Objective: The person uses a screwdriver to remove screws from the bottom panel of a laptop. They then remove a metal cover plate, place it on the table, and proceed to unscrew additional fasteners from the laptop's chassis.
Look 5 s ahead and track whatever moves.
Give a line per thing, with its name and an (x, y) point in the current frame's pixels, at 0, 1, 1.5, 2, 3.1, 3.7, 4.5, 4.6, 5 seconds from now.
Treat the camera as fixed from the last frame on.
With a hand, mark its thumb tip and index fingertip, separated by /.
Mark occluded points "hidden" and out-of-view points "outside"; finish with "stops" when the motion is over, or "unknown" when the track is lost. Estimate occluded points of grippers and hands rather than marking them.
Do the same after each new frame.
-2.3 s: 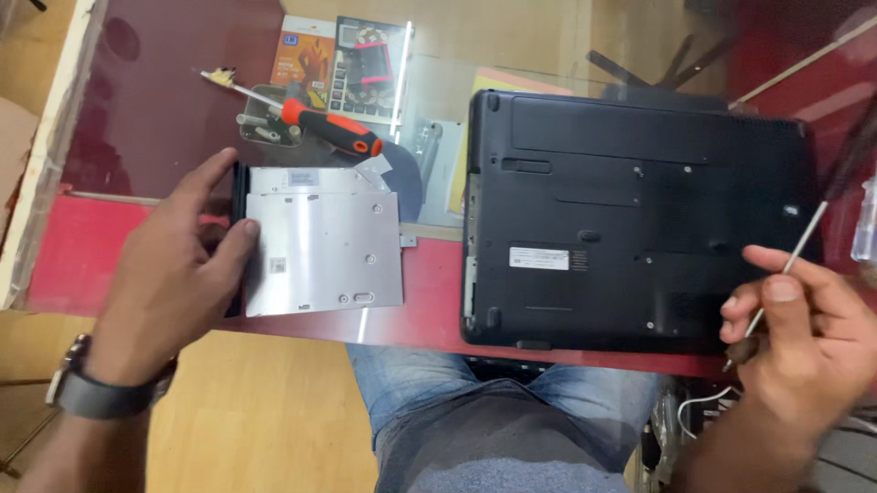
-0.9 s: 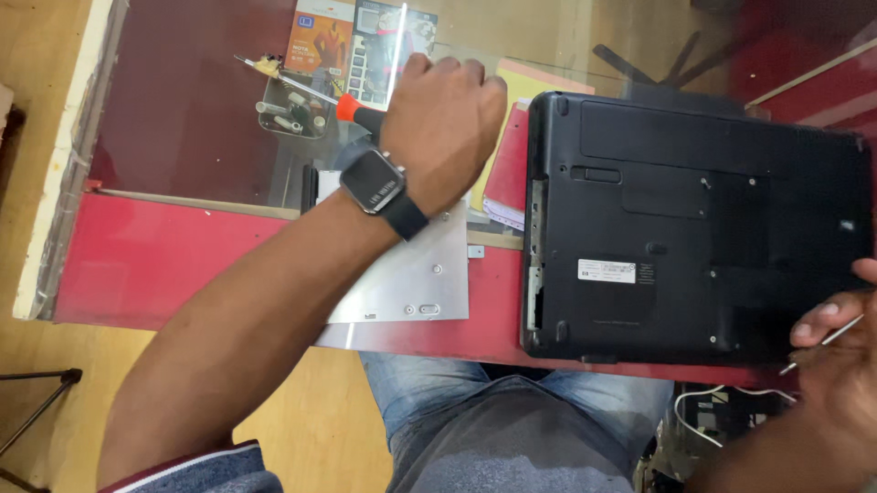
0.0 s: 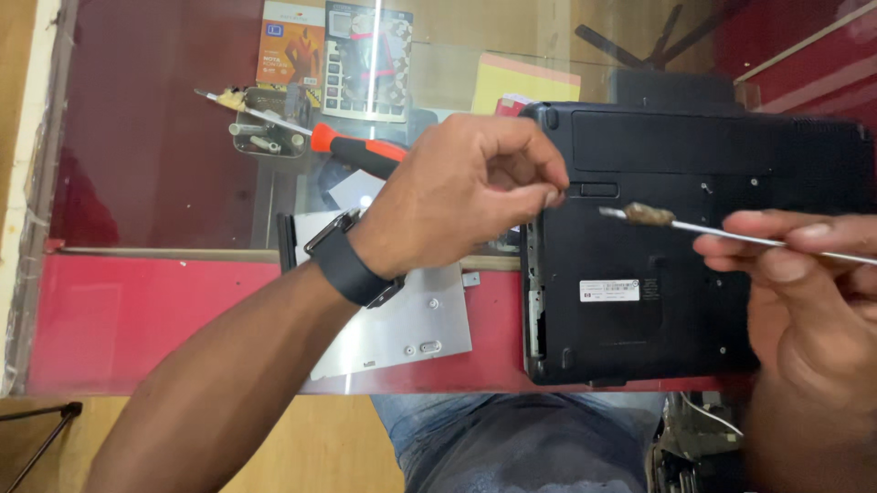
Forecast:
black screwdriver with blue cap: (822, 252) (787, 300) (777, 315) (775, 258) (790, 248) (805, 221) (710, 213) (709, 214) (707, 231)
tiny dark screw: hidden hidden hidden hidden (565, 177) (574, 201) hidden hidden hidden
left hand: (552, 192)/(560, 192) (514, 186)/(511, 189) (511, 199)/(516, 214) (542, 195)/(539, 194) (554, 171)/(565, 181) (563, 202)/(564, 202) (525, 273)/(529, 291) (524, 274)/(531, 291) (515, 264)/(525, 286)

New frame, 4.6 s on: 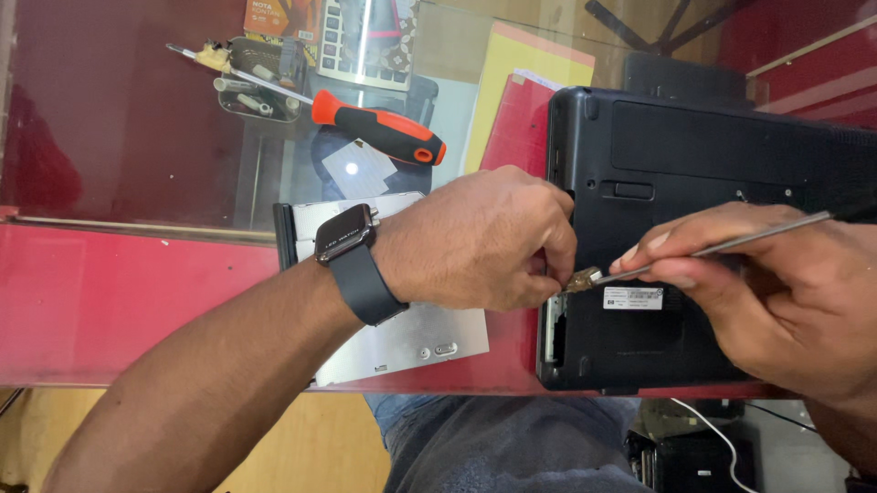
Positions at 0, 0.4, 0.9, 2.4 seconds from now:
black screwdriver with blue cap: (767, 233) (763, 252) (744, 264) (736, 289)
right hand: (656, 260)/(650, 257) (634, 286)/(627, 271) (625, 294)/(619, 268) (618, 308)/(603, 274)

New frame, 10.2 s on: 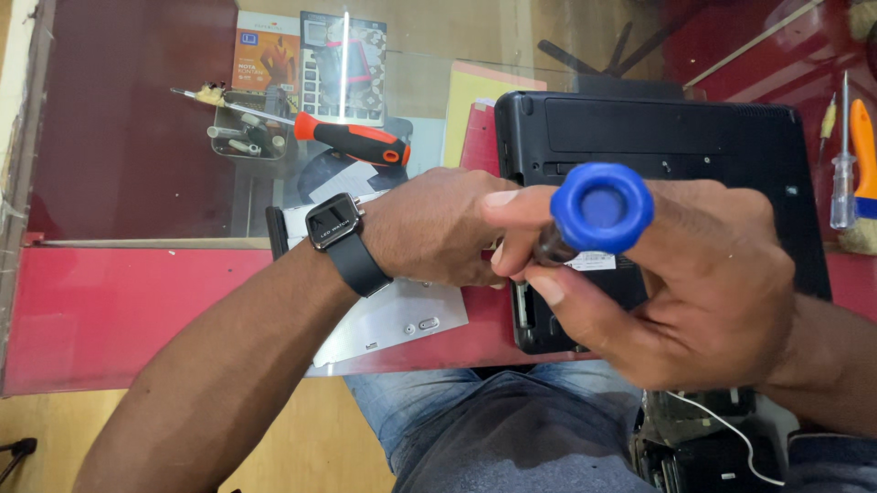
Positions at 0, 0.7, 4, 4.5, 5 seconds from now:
silver optical disc drive: (391, 308) (391, 308) (482, 257) (500, 259) (502, 251)
black screwdriver with blue cap: (569, 236) (629, 217) hidden hidden (782, 294)
left hand: (519, 273)/(557, 231) (525, 266)/(513, 249) (445, 349)/(460, 214) (459, 353)/(486, 218) (460, 342)/(485, 209)
right hand: (535, 260)/(498, 209) (564, 256)/(543, 177) unknown

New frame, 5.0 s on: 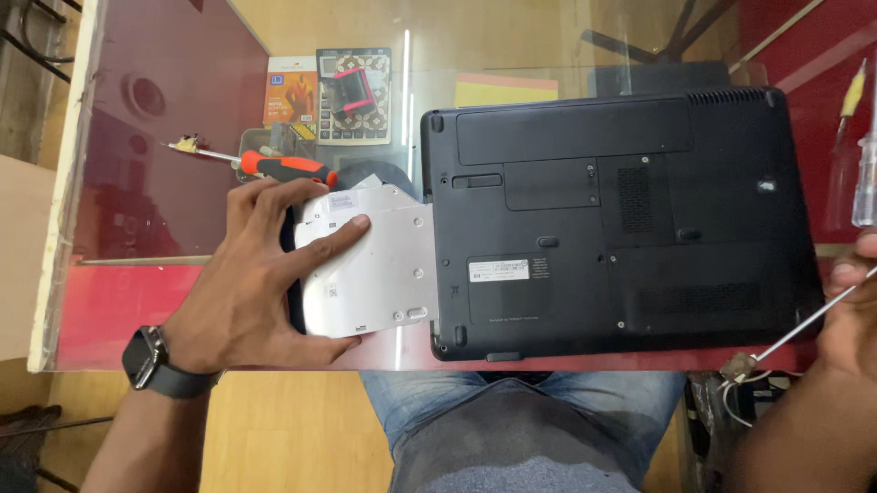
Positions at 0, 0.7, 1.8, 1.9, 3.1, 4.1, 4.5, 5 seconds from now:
silver optical disc drive: (367, 263) (389, 271) (417, 255) (437, 250) hidden hidden hidden hidden
black screwdriver with blue cap: (833, 301) (845, 288) (854, 279) (866, 267) (868, 264) outside outside outside
tiny silver screw: (591, 170) (591, 170) (591, 170) (591, 170) (591, 170) hidden hidden (629, 254)
left hand: (365, 345)/(367, 224) (382, 356)/(398, 240) (361, 285)/(380, 155) (396, 249)/(400, 144) (495, 357)/(416, 254) (615, 159)/(619, 160) (642, 243)/(637, 238) (629, 253)/(635, 253)

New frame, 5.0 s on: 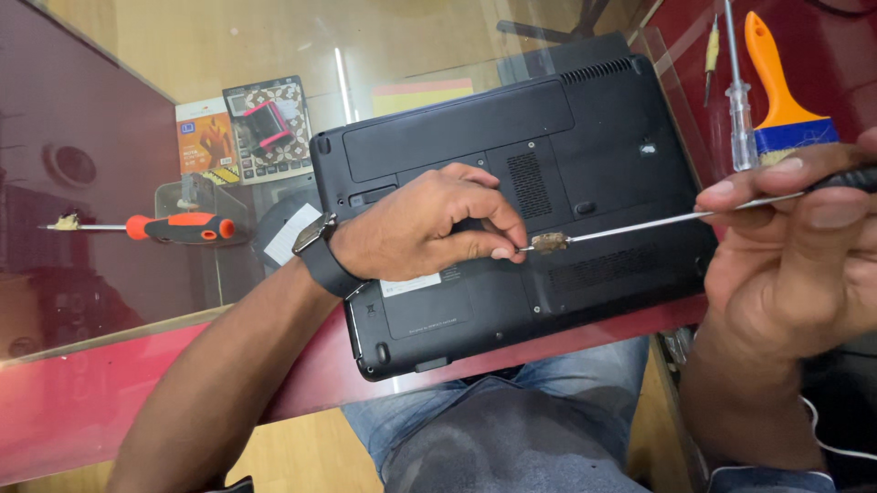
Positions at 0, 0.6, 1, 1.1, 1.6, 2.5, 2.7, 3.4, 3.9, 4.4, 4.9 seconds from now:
black screwdriver with blue cap: (781, 197) (726, 188) (657, 173) (651, 174) (646, 179) (613, 164) (612, 172) (594, 144) (586, 129) (621, 97) (635, 123)
left hand: (511, 251)/(522, 248) (518, 248)/(516, 246) (516, 250)/(516, 254) (517, 251)/(515, 253) (512, 256)/(512, 245) (545, 230)/(550, 222) (538, 230)/(565, 230) (550, 198)/(563, 182) (563, 186)/(546, 166) (565, 196)/(562, 167) (564, 215)/(569, 170)
right hand: (845, 186)/(857, 133) (706, 181)/(756, 145) (604, 174)/(670, 140) (589, 178)/(661, 140) (568, 180)/(627, 166) (653, 177)/(670, 130) (685, 138)/(665, 16) (613, 64)/outside (603, 102)/(725, 55) (614, 75)/(724, 32) (643, 76)/(744, 46)

